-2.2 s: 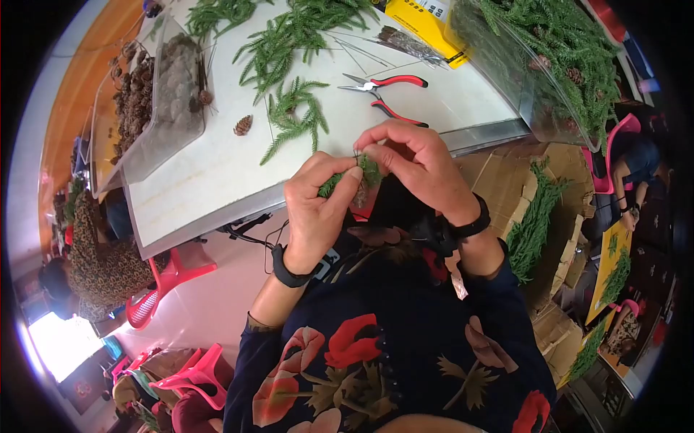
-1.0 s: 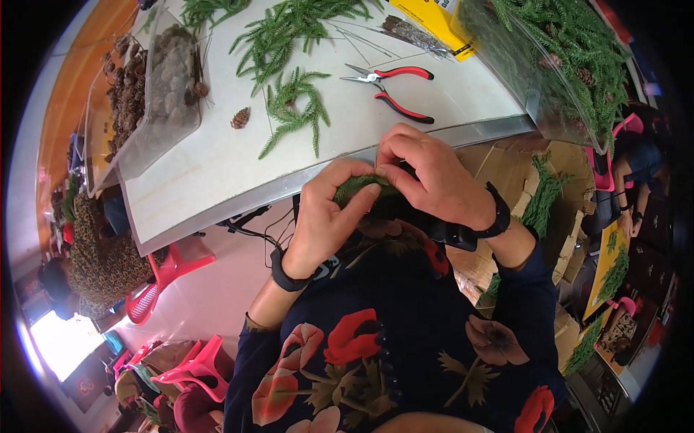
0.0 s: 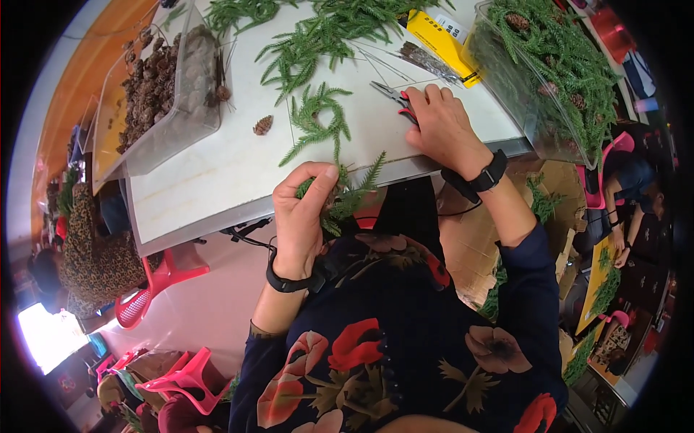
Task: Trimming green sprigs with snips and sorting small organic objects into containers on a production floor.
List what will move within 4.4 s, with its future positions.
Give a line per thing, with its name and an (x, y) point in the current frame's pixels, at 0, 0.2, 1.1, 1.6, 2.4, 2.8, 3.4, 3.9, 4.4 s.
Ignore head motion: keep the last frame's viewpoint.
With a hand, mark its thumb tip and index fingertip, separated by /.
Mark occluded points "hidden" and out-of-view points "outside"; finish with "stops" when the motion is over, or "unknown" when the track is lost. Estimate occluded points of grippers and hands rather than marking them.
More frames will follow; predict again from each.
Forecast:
small green wreath with pine cone: (335, 199) (335, 198) (328, 203) (340, 229) (337, 206) (337, 235) (337, 210) (340, 246) (335, 214)
red-handled needle-nose pliers: (407, 104) (413, 102) (393, 161) (383, 177) (392, 173) (391, 176) (394, 186) stops
left hand: (330, 170)/(336, 171) (330, 171)/(334, 170) (325, 176)/(328, 171) (330, 193)/(339, 190) (337, 186)/(338, 179) (328, 202)/(339, 193) (337, 189)/(339, 182) (335, 208)/(345, 206) (339, 198)/(339, 190)
right hand: (421, 124)/(412, 95) (420, 120)/(418, 94) (406, 172)/(389, 144) (394, 178)/(370, 163) (403, 185)/(390, 162) (403, 171)/(378, 155) (410, 205)/(397, 180) (410, 179)/(382, 161) (407, 203)/(394, 186)

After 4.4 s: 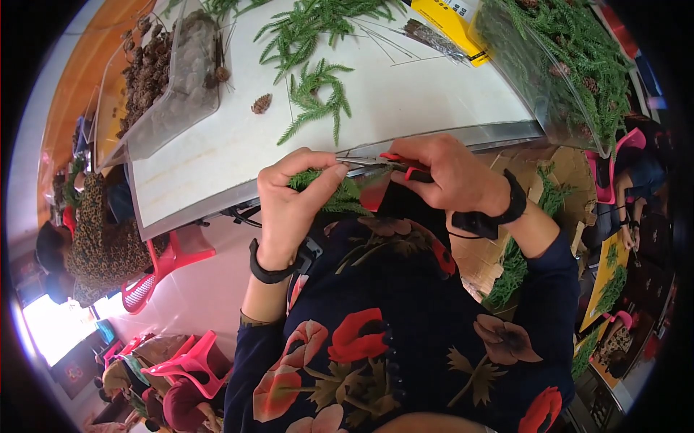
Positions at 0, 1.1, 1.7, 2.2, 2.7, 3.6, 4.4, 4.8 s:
small green wreath with pine cone: (333, 193) (330, 183) (331, 183) (333, 187) (327, 184) (340, 184) (337, 177) (340, 175)
left hand: (337, 176)/(337, 168) (329, 162)/(331, 154) (329, 159)/(333, 147) (330, 158)/(335, 147) (326, 158)/(327, 149) (343, 162)/(347, 154) (335, 153)/(338, 146) (341, 153)/(343, 146)
right hand: (410, 183)/(396, 165) (401, 180)/(400, 159) (398, 176)/(399, 149) (393, 182)/(396, 156) (388, 187)/(390, 165) (395, 175)/(394, 148) (388, 188)/(393, 163) (392, 181)/(396, 153)

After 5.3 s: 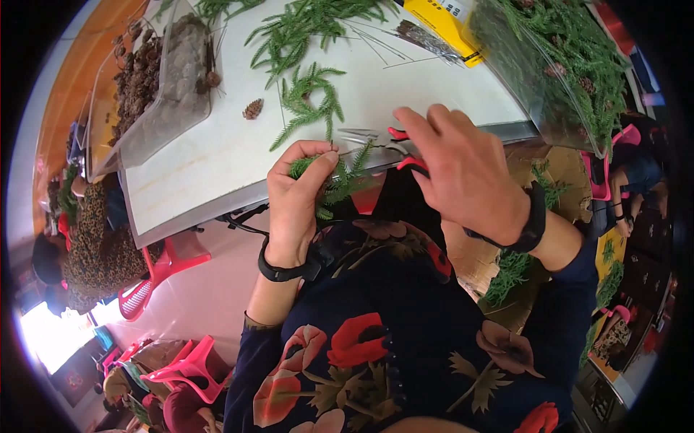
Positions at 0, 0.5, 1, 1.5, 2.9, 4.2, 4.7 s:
small green wreath with pine cone: (331, 181) (332, 183) (335, 186) (334, 187) (341, 184) (338, 169) (480, 94)
red-handled needle-nose pliers: (399, 148) (390, 173) (390, 177) (391, 177) (403, 173) (423, 99) (423, 99)
left hand: (334, 159)/(335, 152) (333, 164)/(332, 161) (338, 164)/(337, 163) (333, 163)/(334, 159) (341, 174)/(333, 130) (341, 170)/(335, 142) (332, 165)/(324, 132)
right hand: (412, 156)/(407, 116) (386, 202)/(379, 184) (387, 208)/(385, 193) (387, 205)/(392, 189) (398, 202)/(393, 185) (393, 143)/(400, 109) (507, 102)/(510, 92)

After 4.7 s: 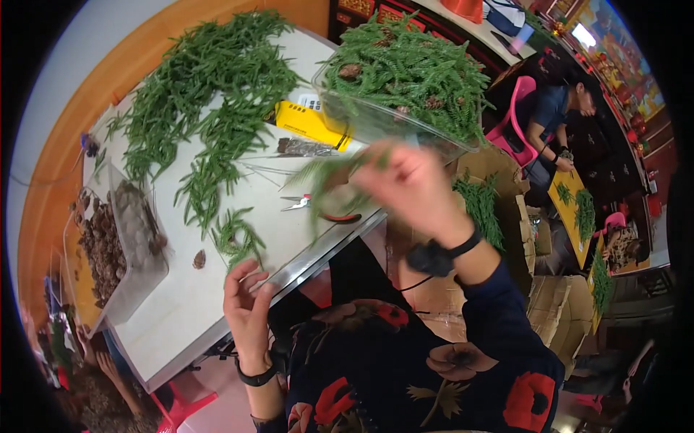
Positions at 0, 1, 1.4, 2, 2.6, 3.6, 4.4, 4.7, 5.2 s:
small green sprig wreath: (235, 236) (235, 236) (235, 236) (201, 258) (200, 260) (203, 248) stops
small pine cone on wire: (162, 240) (162, 240) (162, 240) (162, 240) (162, 240) (162, 240) (172, 233) (185, 232) (227, 227)
left hand: (268, 286)/(253, 263) (244, 290)/(228, 275) (223, 281)/(203, 268) (188, 275)/(182, 269) (227, 289)/(201, 281) (242, 283)/(209, 271) (237, 288)/(208, 276) (236, 288)/(206, 276) (212, 282)/(190, 269)
right hand: (360, 179)/(360, 169) (459, 101)/(452, 80) (432, 143)/(435, 119) (316, 219)/(312, 191) (317, 211)/(315, 186) (303, 213)/(293, 187) (184, 225)/(177, 230) (174, 221)/(175, 220) (222, 222)/(220, 220)

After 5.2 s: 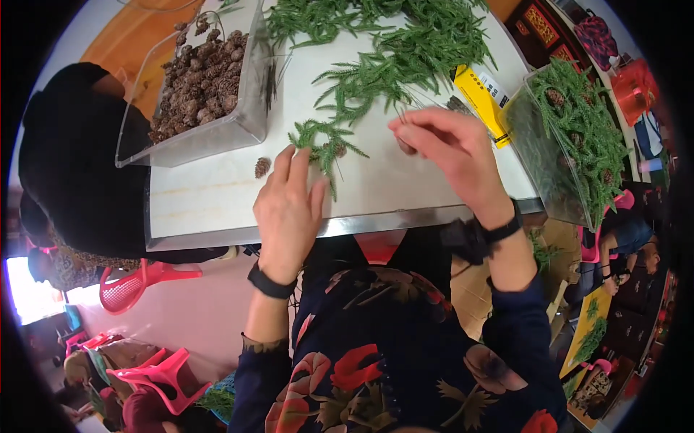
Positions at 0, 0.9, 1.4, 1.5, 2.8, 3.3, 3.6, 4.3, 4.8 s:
small green sprig wreath: (322, 141) (330, 164) (338, 186) (338, 186) (359, 184) (361, 188) (363, 191) (371, 196) (368, 198)
small pine cone on wire: (408, 144) (429, 203) hidden hidden (396, 199) (398, 208) (398, 211) (436, 193) (407, 195)
left hand: (320, 182)/(307, 154) (328, 168)/(329, 161) (334, 186)/(328, 164) (331, 187)/(327, 167) (326, 183)/(301, 151) (335, 188)/(335, 174) (339, 191)/(339, 183) (339, 201)/(337, 184) (335, 192)/(339, 178)
right hand: (404, 136)/(395, 130) (428, 193)/(419, 188) (382, 183)/(374, 173) (382, 184)/(374, 175) (381, 191)/(385, 192) (393, 187)/(392, 190) (395, 188)/(392, 191) (407, 191)/(417, 181) (385, 192)/(393, 189)

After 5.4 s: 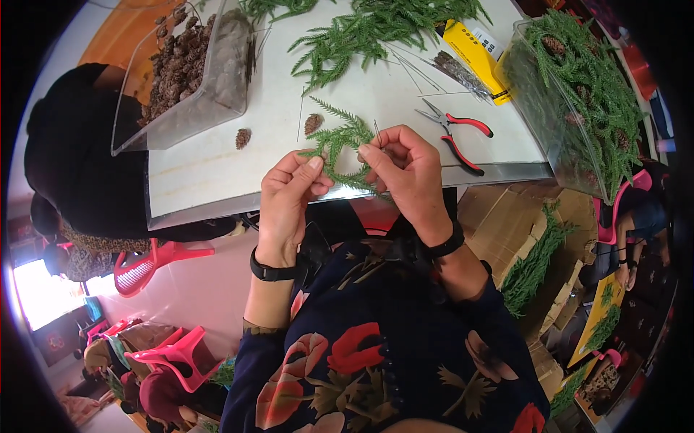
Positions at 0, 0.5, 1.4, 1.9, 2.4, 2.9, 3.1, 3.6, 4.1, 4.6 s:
small green sprig wreath: (345, 156) (345, 151) (339, 145) (327, 133) (329, 132) (338, 133) (344, 135) (345, 140) stops
small pine cone on wire: (388, 158) (395, 155) (396, 163) (381, 172) (382, 166) hidden hidden hidden hidden hidden
left hand: (316, 161)/(322, 156) (315, 160)/(318, 153) (311, 159)/(314, 149) (308, 159)/(305, 149) (314, 159)/(309, 147) (321, 162)/(322, 148) (322, 158)/(328, 148) (317, 152)/(326, 152) (302, 149)/(326, 152) (289, 147)/(318, 148)
right hand: (365, 151)/(372, 150) (374, 146)/(379, 141) (386, 144)/(381, 142) (370, 156)/(366, 154) (366, 155)/(361, 147) (370, 142)/(362, 136) (372, 145)/(362, 141) (371, 149)/(361, 153) (377, 147)/(367, 158) (375, 153)/(364, 160)

